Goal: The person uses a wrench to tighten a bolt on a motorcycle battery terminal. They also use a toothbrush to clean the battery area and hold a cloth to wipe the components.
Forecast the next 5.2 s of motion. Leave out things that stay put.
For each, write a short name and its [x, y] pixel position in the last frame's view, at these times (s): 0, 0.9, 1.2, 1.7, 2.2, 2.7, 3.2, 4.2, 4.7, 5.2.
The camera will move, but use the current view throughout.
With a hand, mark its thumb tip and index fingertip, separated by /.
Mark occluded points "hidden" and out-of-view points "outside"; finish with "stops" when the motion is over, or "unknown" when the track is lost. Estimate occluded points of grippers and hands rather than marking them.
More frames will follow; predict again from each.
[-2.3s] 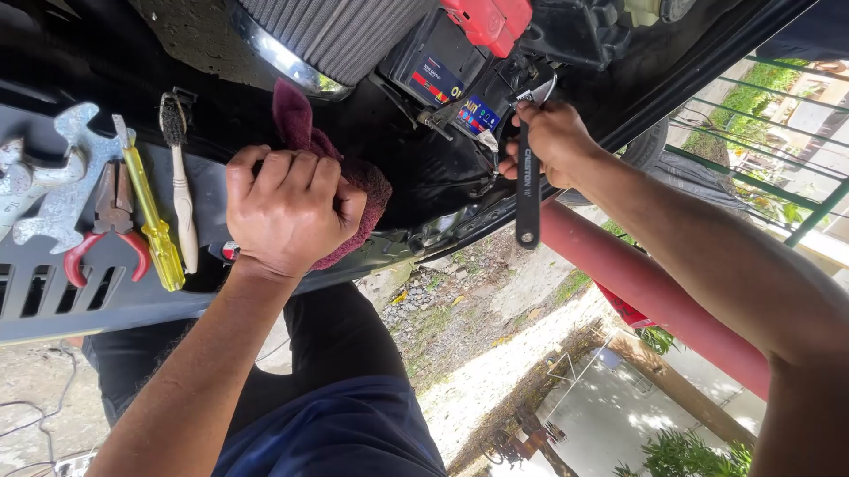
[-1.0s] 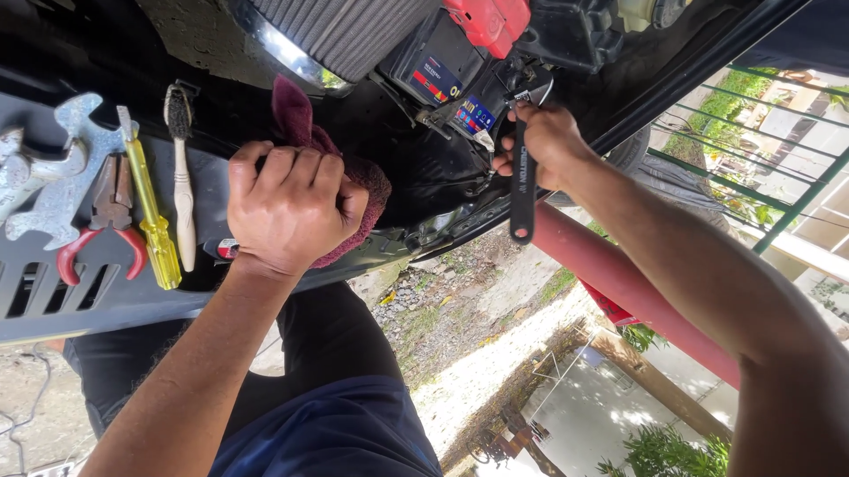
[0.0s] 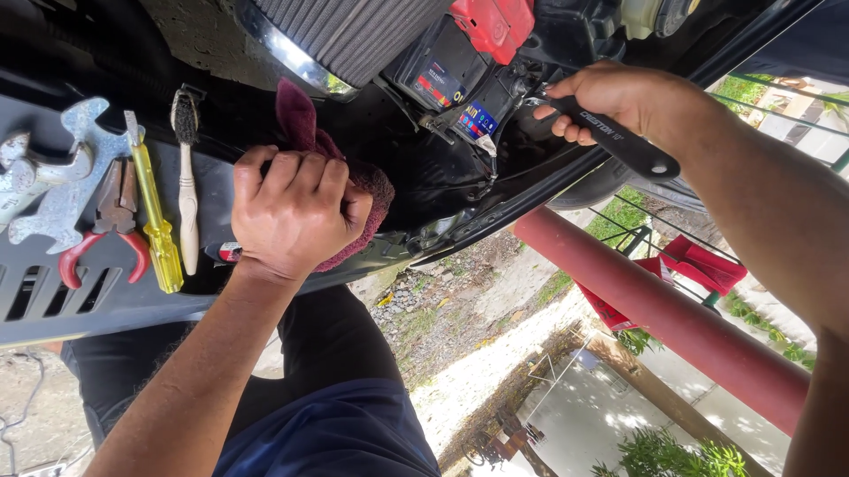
adjustable wrench with black handle: [597, 129] [586, 135] [579, 135] [542, 159] [582, 180] [600, 147] [606, 140] [594, 134] [535, 156] [568, 150]
right hand: [547, 91]/[536, 117] [554, 103]/[558, 94] [547, 103]/[547, 108] [536, 123]/[532, 131] [553, 122]/[551, 142] [554, 106]/[552, 127] [551, 102]/[555, 125] [545, 94]/[540, 122] [524, 105]/[514, 122] [535, 104]/[534, 114]

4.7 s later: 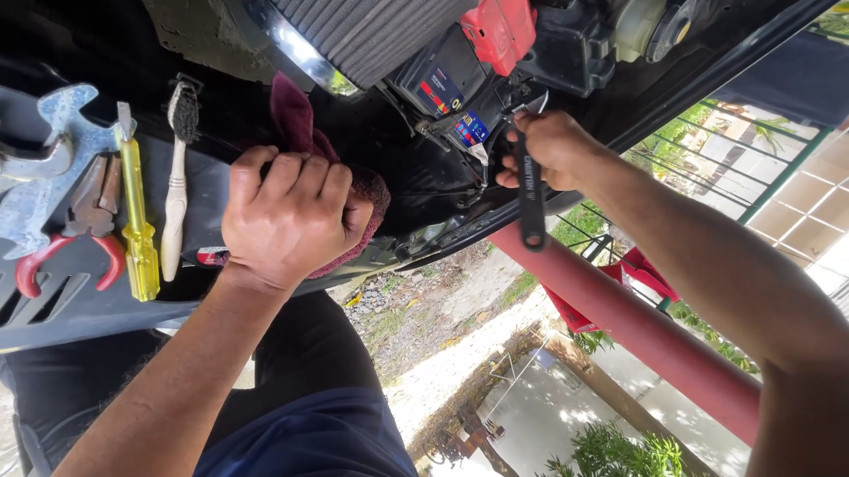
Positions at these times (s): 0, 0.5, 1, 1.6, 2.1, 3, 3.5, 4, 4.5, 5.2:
adjustable wrench with black handle: [528, 167] [560, 163] [555, 167] [501, 170] [582, 158] [566, 163] [595, 152] [524, 170] [546, 196] [584, 209]
left hand: [341, 184]/[331, 191] [343, 188]/[332, 193] [340, 188]/[329, 195] [339, 189]/[329, 195] [338, 191]/[328, 194] [340, 193]/[332, 195] [336, 196]/[335, 195] [333, 194]/[332, 193] [360, 194]/[341, 187] [338, 198]/[331, 205]
right hand: [520, 116]/[509, 132] [531, 116]/[529, 126] [519, 104]/[526, 138] [514, 125]/[497, 137] [551, 131]/[553, 138] [544, 134]/[549, 112] [563, 128]/[555, 106] [520, 147]/[527, 121] [552, 185]/[554, 162] [582, 192]/[568, 166]

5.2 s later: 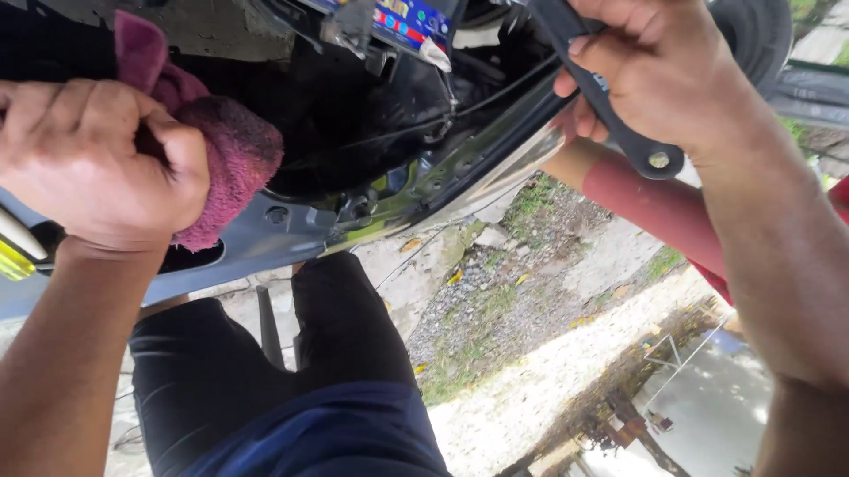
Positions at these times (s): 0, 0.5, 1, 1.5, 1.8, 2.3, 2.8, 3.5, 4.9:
adjustable wrench with black handle: [590, 80] [566, 6] [522, 5] [498, 34] [536, 47] [493, 56] outside outside outside
left hand: [152, 125]/[149, 136] [122, 115]/[112, 121] [77, 112]/[72, 121] [77, 109]/[77, 110] [78, 112]/[79, 111] [80, 111]/[75, 115] [94, 111]/[87, 122] [85, 101]/[79, 117] [91, 116]/[88, 110]
right hand: [576, 46]/[545, 6] outside outside [486, 25]/[487, 5] [521, 78]/[522, 44] outside/[474, 90] outside outside outside

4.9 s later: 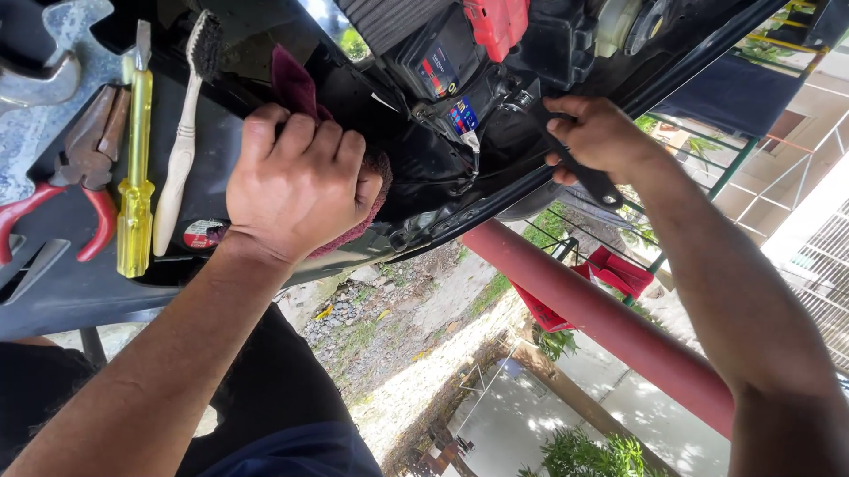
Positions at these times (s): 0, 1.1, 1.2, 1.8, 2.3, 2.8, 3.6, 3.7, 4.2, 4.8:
adjustable wrench with black handle: [564, 146] [555, 156] [553, 160] [529, 151] [583, 132] [603, 118] [588, 144] [591, 143] [618, 104] [622, 132]
left hand: [345, 162]/[344, 158] [359, 160]/[341, 165] [360, 158]/[345, 161] [362, 153]/[345, 158] [356, 159]/[344, 161] [361, 158]/[349, 161] [370, 163]/[356, 161] [370, 160]/[360, 158] [371, 161]/[362, 161] [369, 160]/[357, 168]
right hand: [554, 125]/[542, 106] [548, 156]/[551, 115] [543, 159]/[552, 121] [526, 142]/[527, 110] [571, 128]/[558, 98] [589, 119]/[560, 92] [583, 143]/[563, 110] [586, 138]/[566, 109] [613, 104]/[577, 90] [626, 137]/[592, 104]

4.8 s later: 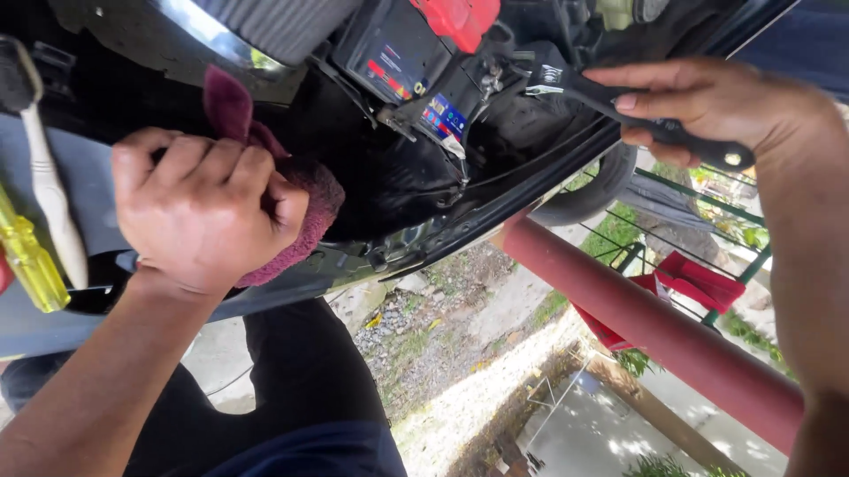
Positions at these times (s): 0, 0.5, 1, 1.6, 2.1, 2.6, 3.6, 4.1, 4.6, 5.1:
adjustable wrench with black handle: [626, 106] [483, 240] [376, 266] [291, 298] [257, 230] [227, 209] [284, 133] [250, 193] [248, 199] [244, 221]
white toothbrush with dark bristles: [44, 166] [44, 166] [44, 166] [44, 166] [44, 166] [44, 166] [44, 166] [44, 166] [26, 186] [478, 161]
metal battery cable clamp: [491, 80] [491, 80] hidden hidden [476, 72] [533, 92] [481, 83] stops
left hand: [265, 171]/[254, 182] [255, 170]/[253, 177] [365, 267]/[360, 261] [337, 310]/[338, 326] [297, 233]/[291, 260] [260, 209]/[261, 247] [267, 217]/[241, 237] [309, 247]/[286, 262] [307, 231]/[289, 248] [280, 226]/[251, 254]
right hand: [629, 112]/[586, 75] [496, 276]/[488, 240] [375, 343]/[391, 273] [393, 313]/[388, 314] [463, 98]/[460, 104] [509, 113]/[510, 102] outside/[32, 99] outside [5, 159]/[9, 152] [503, 145]/[556, 113]

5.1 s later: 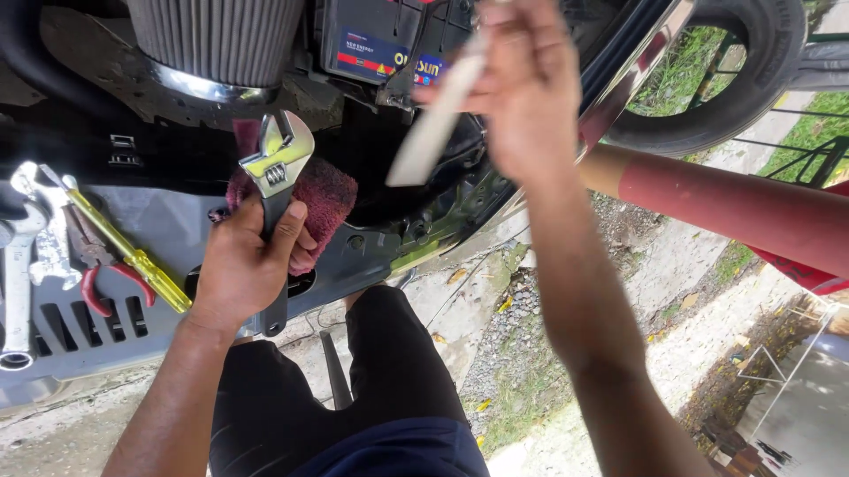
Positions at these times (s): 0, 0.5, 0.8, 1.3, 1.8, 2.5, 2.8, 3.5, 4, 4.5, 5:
adjustable wrench with black handle: [275, 212] [271, 212] [271, 213] [269, 215] [272, 214] [268, 213] [268, 213] [268, 219] [269, 174] [257, 200] [259, 201]
white toothbrush with dark bristles: [448, 95] [497, 83] [503, 89] [471, 96] [484, 80] [478, 90] [478, 83] [517, 79] [185, 246] outside outside
left hand: [302, 210]/[290, 239] [295, 209]/[289, 232] [297, 209]/[290, 236] [296, 213]/[287, 236] [299, 209]/[294, 233] [296, 210]/[292, 233] [295, 211]/[287, 231] [295, 217]/[289, 235] [313, 241]/[279, 227] [275, 213]/[271, 239] [286, 218]/[276, 243]
right hand: [466, 69]/[502, 9] [498, 53]/[490, 72] [509, 82]/[483, 71] [463, 77]/[465, 74] [485, 51]/[484, 60] [473, 77]/[473, 87] [479, 75]/[472, 82] [515, 72]/[503, 82] [186, 259]/[191, 232] outside outside

